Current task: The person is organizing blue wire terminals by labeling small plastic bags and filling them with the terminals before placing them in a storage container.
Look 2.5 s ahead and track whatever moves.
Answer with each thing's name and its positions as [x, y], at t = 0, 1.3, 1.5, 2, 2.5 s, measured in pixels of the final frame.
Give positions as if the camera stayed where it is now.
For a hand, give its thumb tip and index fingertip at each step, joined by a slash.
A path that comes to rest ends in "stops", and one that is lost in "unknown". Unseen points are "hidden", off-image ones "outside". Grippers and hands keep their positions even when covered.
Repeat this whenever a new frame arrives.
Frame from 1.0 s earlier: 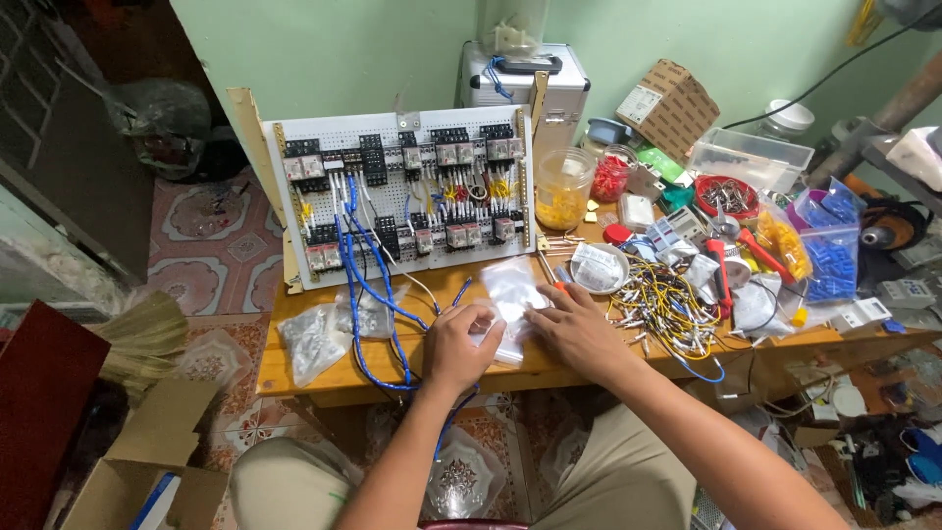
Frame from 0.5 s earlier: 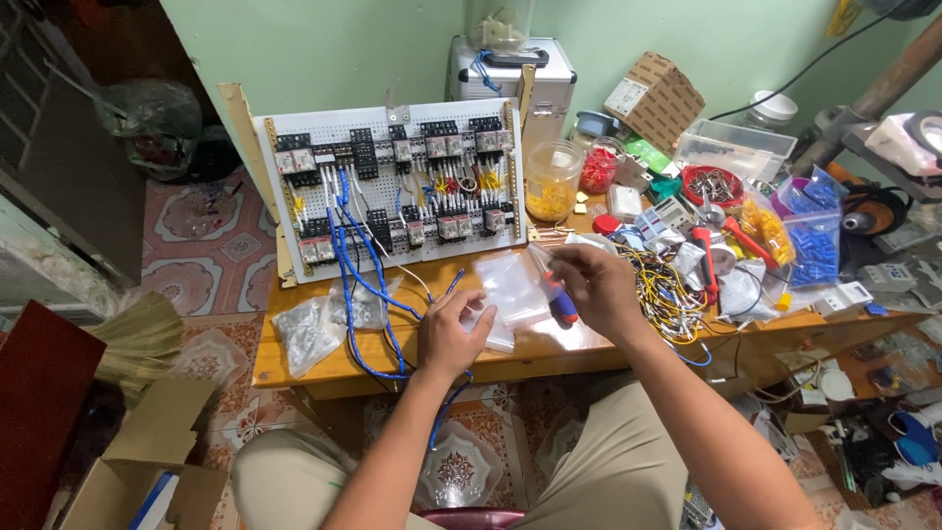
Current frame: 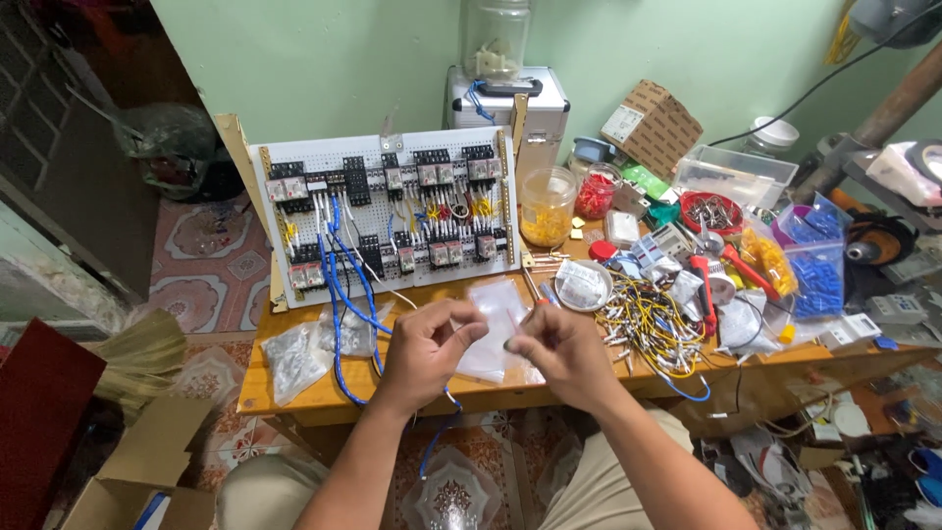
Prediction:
small clear plastic zip bag: [484, 350] [487, 396] stops
left hand: [489, 327]/[488, 321] [498, 367]/[486, 374] stops
right hand: [508, 340]/[520, 347] [485, 393]/[484, 392] stops

